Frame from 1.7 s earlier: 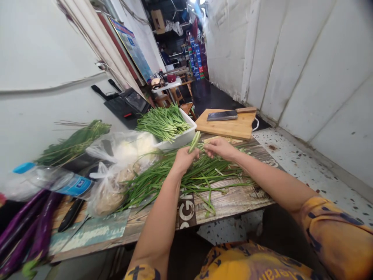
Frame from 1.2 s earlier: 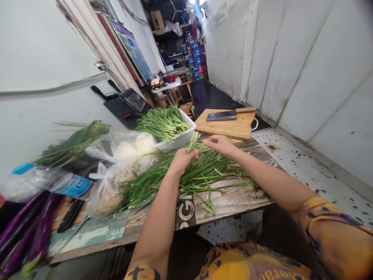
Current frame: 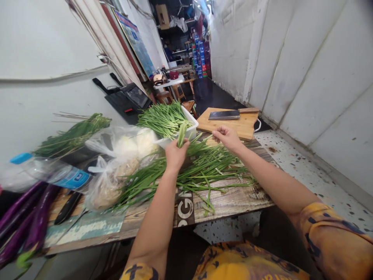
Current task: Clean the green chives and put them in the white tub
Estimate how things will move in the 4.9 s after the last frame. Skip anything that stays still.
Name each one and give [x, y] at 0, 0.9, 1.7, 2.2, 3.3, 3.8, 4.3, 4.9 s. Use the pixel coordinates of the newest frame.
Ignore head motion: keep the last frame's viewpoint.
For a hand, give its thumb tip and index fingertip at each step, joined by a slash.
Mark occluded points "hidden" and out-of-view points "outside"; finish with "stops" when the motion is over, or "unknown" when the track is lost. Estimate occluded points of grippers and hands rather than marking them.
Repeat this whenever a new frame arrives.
thick bunch of green chives: [181, 138] [194, 144] [192, 143] [182, 139] [191, 143] [194, 144] [185, 140] [188, 141]
left hand: [190, 144]/[189, 140] [200, 150]/[198, 150] [198, 148]/[197, 149] [189, 141]/[191, 144] [198, 150]/[196, 150] [200, 152]/[199, 151] [191, 143]/[191, 145] [193, 143]/[192, 145]
right hand: [210, 132]/[213, 135] [215, 144]/[215, 142] [211, 134]/[218, 138] [204, 150]/[204, 147] [211, 138]/[213, 144] [204, 145]/[204, 148] [215, 138]/[218, 142] [207, 146]/[207, 148]

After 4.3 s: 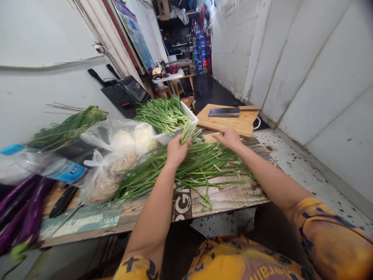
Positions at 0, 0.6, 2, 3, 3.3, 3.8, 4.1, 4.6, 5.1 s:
thick bunch of green chives: [184, 135] [187, 137] [194, 141] [193, 139] [193, 139] [193, 140] [192, 138] [187, 136] [187, 137]
left hand: [190, 139]/[190, 141] [192, 139]/[191, 141] [198, 145]/[197, 145] [194, 141]/[195, 144] [197, 144]/[197, 146] [195, 145]/[194, 147] [196, 143]/[194, 147] [190, 141]/[191, 138] [192, 139]/[190, 139]
right hand: [214, 134]/[218, 139] [206, 142]/[206, 144] [207, 132]/[209, 137] [205, 140]/[206, 141] [203, 141]/[204, 143] [211, 144]/[206, 139] [209, 133]/[207, 137] [206, 147]/[206, 144] [207, 143]/[207, 145]

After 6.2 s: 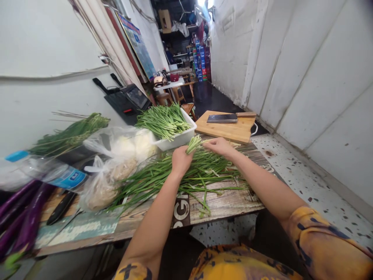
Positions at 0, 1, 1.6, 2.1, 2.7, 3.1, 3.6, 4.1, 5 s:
right hand: [204, 143]/[208, 150] [207, 150]/[205, 151] [208, 146]/[209, 147] [206, 137]/[211, 144] [204, 146]/[206, 151] [207, 148]/[207, 151] [203, 145]/[203, 151] [206, 154]/[204, 153] [200, 151]/[199, 153]

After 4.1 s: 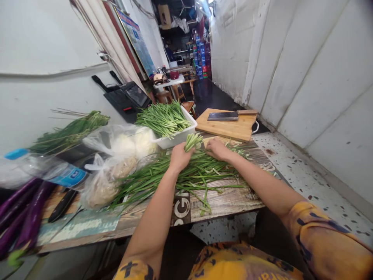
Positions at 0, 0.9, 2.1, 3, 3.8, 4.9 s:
thick bunch of green chives: [191, 143] [193, 144] [186, 141] [191, 144] [183, 138] [116, 52]
left hand: [194, 148]/[193, 149] [197, 152]/[196, 149] [192, 146]/[190, 145] [199, 151]/[197, 148] [189, 142]/[186, 141] [159, 77]/[160, 78]
right hand: [207, 152]/[205, 151] [200, 149]/[200, 151] [202, 148]/[201, 149] [200, 147]/[203, 150] [192, 173]/[189, 160] [191, 178]/[188, 164]

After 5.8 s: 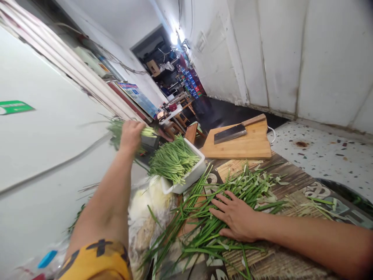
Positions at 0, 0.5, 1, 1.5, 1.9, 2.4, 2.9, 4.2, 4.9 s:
thick bunch of green chives: [124, 131] [167, 155] hidden hidden hidden hidden hidden hidden hidden
thin bunch of green chives: [181, 213] [181, 213] [181, 213] [182, 218] [183, 244] [180, 248] [180, 247] [181, 249] [178, 253]
left hand: [143, 131]/[148, 128] [178, 162]/[182, 159] [187, 173]/[194, 166] [202, 181]/[201, 178] [216, 194]/[218, 195] [215, 192]/[217, 188] [219, 195]/[221, 199] [214, 194]/[217, 201] [213, 195]/[215, 201]
right hand: [217, 235]/[209, 211] [219, 234]/[210, 211] [220, 234]/[213, 215] [227, 226]/[216, 222] [216, 192]/[222, 195] [218, 193]/[220, 190] [217, 193]/[221, 194] [216, 189]/[224, 190] [224, 166]/[232, 173]

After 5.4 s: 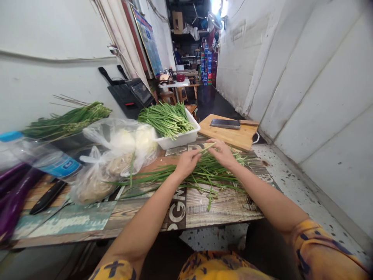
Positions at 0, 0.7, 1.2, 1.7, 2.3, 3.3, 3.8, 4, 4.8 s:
thin bunch of green chives: [168, 172] [168, 171] [164, 173] [165, 171] [166, 171] [167, 171] [178, 157] [176, 155] [123, 55]
left hand: [201, 154]/[204, 156] [201, 156]/[199, 163] [198, 155]/[196, 162] [200, 154]/[197, 163] [201, 156]/[197, 164] [201, 156]/[200, 156] [189, 141]/[189, 142] [183, 137]/[181, 138] [176, 30]/[172, 30]
right hand: [207, 149]/[205, 150] [208, 153]/[208, 156] [218, 142]/[223, 143] [206, 147]/[201, 149] [206, 147]/[205, 148] [201, 158]/[200, 155] [218, 150]/[217, 150] [212, 149]/[212, 143] [208, 173]/[203, 152]

